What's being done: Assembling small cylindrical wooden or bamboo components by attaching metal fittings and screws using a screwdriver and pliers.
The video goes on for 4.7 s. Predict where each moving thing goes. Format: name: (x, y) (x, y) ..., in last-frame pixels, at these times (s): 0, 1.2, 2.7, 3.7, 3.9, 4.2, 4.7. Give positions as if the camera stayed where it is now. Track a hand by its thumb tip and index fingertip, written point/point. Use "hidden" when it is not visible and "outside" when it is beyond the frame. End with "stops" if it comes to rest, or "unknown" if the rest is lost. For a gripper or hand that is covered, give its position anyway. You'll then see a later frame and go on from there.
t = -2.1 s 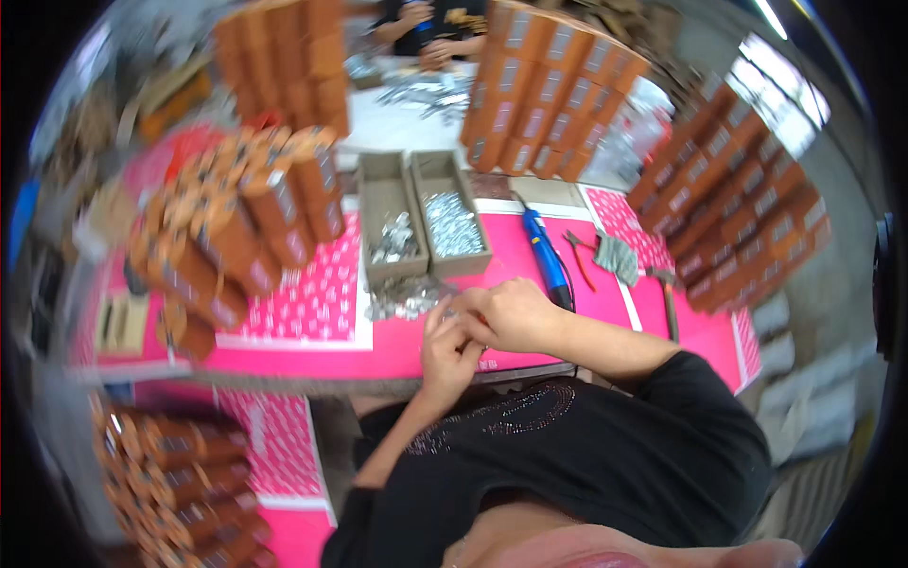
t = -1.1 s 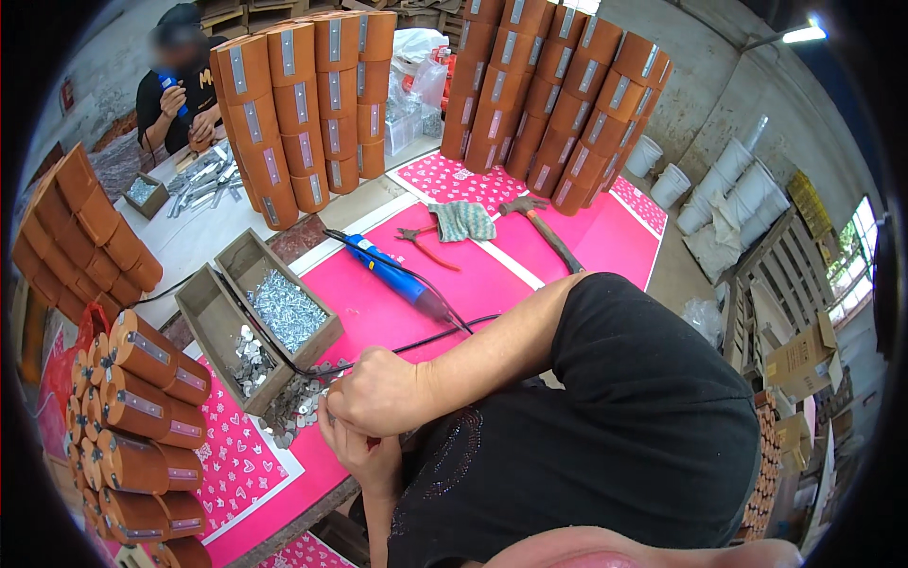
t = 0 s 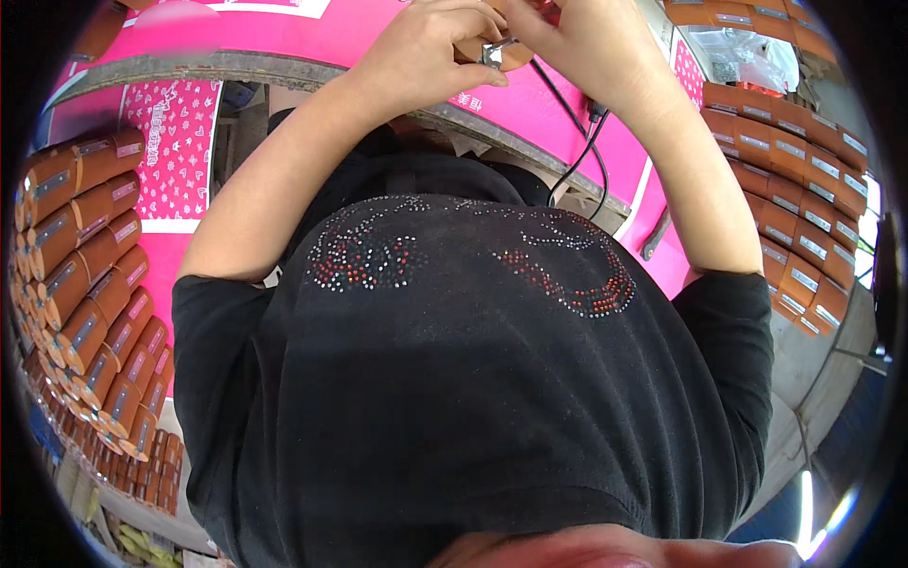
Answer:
brown wooden cylinder with metal brackets: (497, 38) (499, 31) (483, 22) (473, 20) (470, 20) (465, 27) outside
red-handled screwdriver: (536, 20) (610, 91) (546, 42) (527, 20) (525, 15) (523, 29) (617, 53)
left hand: (498, 78)/(487, 47) (491, 75)/(489, 44) (493, 55)/(490, 37) (471, 68)/(482, 35) (465, 60)/(478, 30) (473, 70)/(482, 26) (444, 44)/outside
right hand: (511, 11)/(535, 14) (622, 68)/(624, 87) (517, 23)/(537, 24) (499, 15)/(513, 13) (492, 12)/(504, 6) (487, 22)/(509, 16) (604, 26)/(613, 41)

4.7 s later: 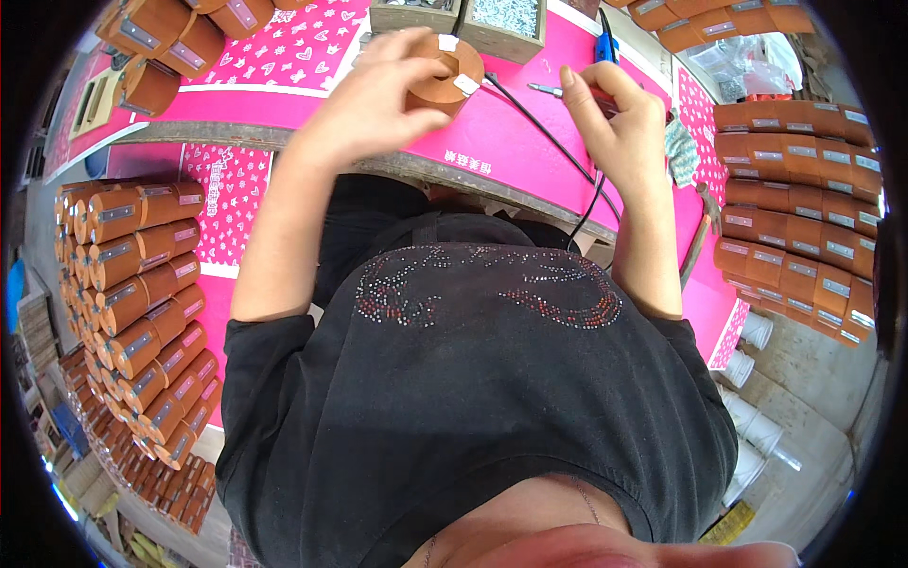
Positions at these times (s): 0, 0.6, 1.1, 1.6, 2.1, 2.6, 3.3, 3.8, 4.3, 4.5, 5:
brown wooden cylinder with metal brackets: (444, 74) (474, 91) (474, 94) (475, 79) (466, 88) (466, 90) (464, 88) (464, 85) (469, 96) (470, 97) (462, 95)
red-handled screwdriver: (579, 97) (521, 94) (515, 96) hidden hidden hidden (489, 95) (534, 139) (560, 168) (546, 168) (540, 168)
left hand: (442, 118)/(444, 71) (473, 122)/(472, 98) (480, 129)/(482, 100) (482, 116)/(482, 105) (478, 124)/(477, 103) (470, 138)/(468, 114) (470, 138)/(470, 112) (467, 135)/(465, 110) (474, 136)/(473, 113) (478, 139)/(473, 107) (486, 141)/(469, 103)
right hand: (560, 75)/(576, 86) (495, 89)/(514, 86) (487, 94)/(503, 84) (463, 85)/(491, 74) (463, 79)/(479, 77) (468, 79)/(468, 68) (465, 86)/(486, 88) (485, 88)/(505, 92) (573, 143)/(571, 161) (558, 145)/(556, 164) (553, 144)/(547, 162)

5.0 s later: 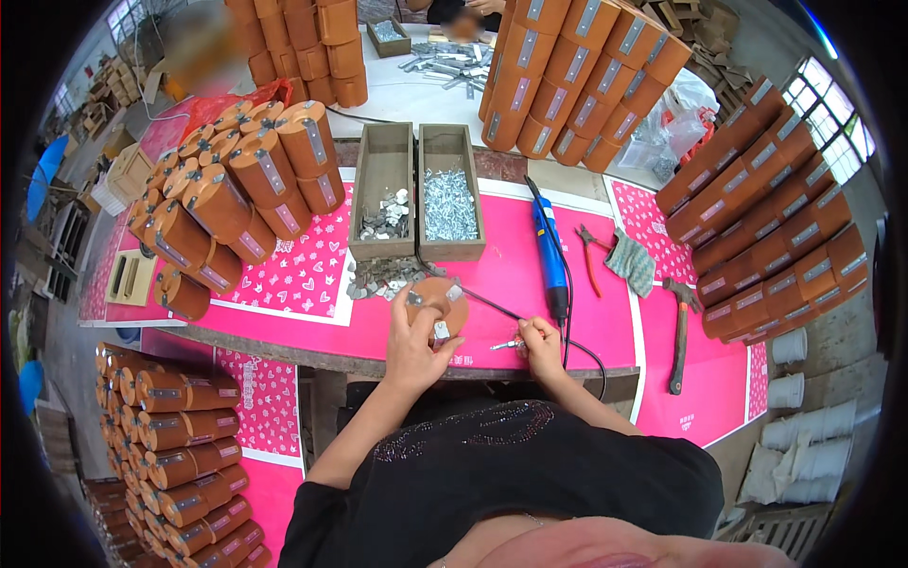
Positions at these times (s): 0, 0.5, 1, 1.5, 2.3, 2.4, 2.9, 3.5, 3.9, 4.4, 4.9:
brown wooden cylinder with metal brackets: (436, 308) (436, 314) (442, 307) (370, 320) (243, 404) (240, 401) (234, 399) (244, 400) stops
brown wooden cylinder with metal brackets: (182, 293) (182, 293) (182, 293) (182, 293) (182, 293) (182, 293) (182, 293) (187, 285) (180, 310) (434, 314) (444, 317)
red-handled screwdriver: (516, 344) (516, 349) (521, 345) (530, 337) (493, 327) (492, 331) (485, 333) (482, 336) (479, 341) (507, 306) (490, 305)
left hand: (462, 341)/(441, 315) (459, 342)/(440, 313) (460, 344)/(431, 286) (392, 355)/(349, 300) (257, 397)/(218, 415) (254, 391)/(217, 412) (242, 383)/(203, 408) (200, 288)/(171, 276) (201, 320)/(172, 316) (441, 350)/(429, 315) (466, 339)/(446, 321)
right hand: (521, 320)/(520, 337) (520, 326)/(522, 342) (526, 320)/(527, 337) (535, 313)/(533, 326) (491, 304)/(495, 318) (492, 305)/(495, 320) (483, 306)/(487, 322) (482, 310)/(486, 328) (476, 316)/(479, 332) (507, 281)/(510, 299) (467, 297)/(482, 297)

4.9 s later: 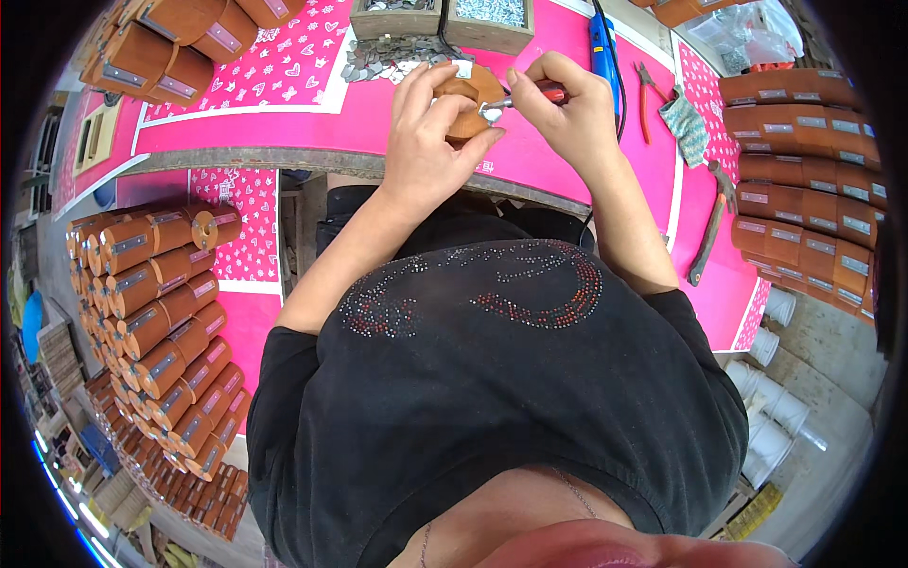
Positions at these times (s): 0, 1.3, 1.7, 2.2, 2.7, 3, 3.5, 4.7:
brown wooden cylinder with metal brackets: (468, 102) (465, 91) (461, 86) (474, 91) (475, 94) (477, 96) (467, 93) (457, 81)
red-handled screwdriver: (536, 95) (508, 90) (485, 92) (507, 75) (513, 86) (510, 85) (501, 79) (522, 61)
left hand: (493, 134)/(471, 106) (488, 133)/(476, 91) (481, 115)/(473, 106) (488, 122)/(477, 95) (480, 131)/(475, 101) (478, 131)/(472, 103) (467, 129)/(470, 100) (467, 113)/(450, 91)
right hand: (508, 77)/(527, 84) (475, 89)/(488, 74) (460, 89)/(484, 88) (475, 74)/(500, 78) (471, 85)/(483, 78) (473, 89)/(481, 81) (467, 84)/(482, 81) (489, 54)/(501, 57)

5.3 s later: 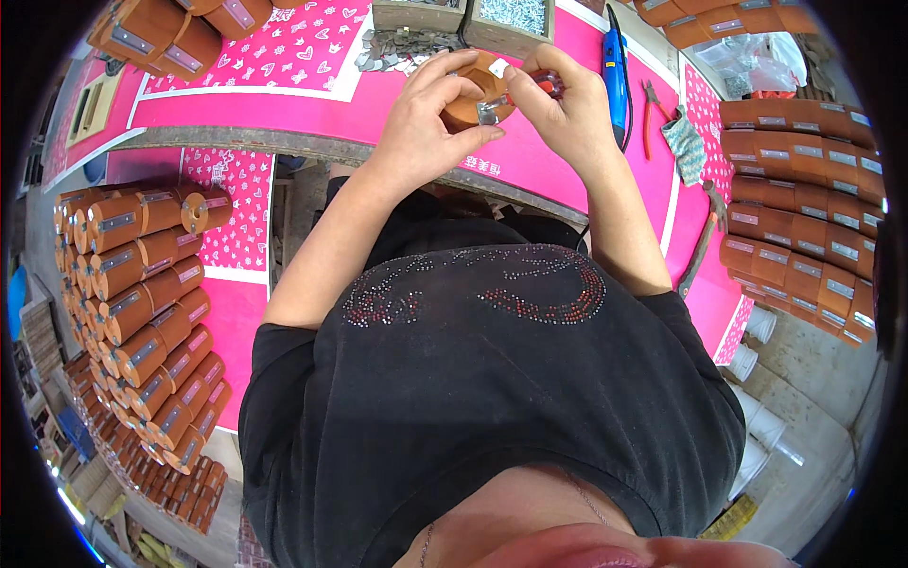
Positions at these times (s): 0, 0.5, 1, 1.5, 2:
red-handled screwdriver: (539, 88) (527, 85) (509, 81) (521, 81) (523, 87)
right hand: (510, 73)/(522, 78) (501, 86)/(504, 74) (482, 79)/(512, 79) (485, 89)/(499, 71) (487, 80)/(496, 73)

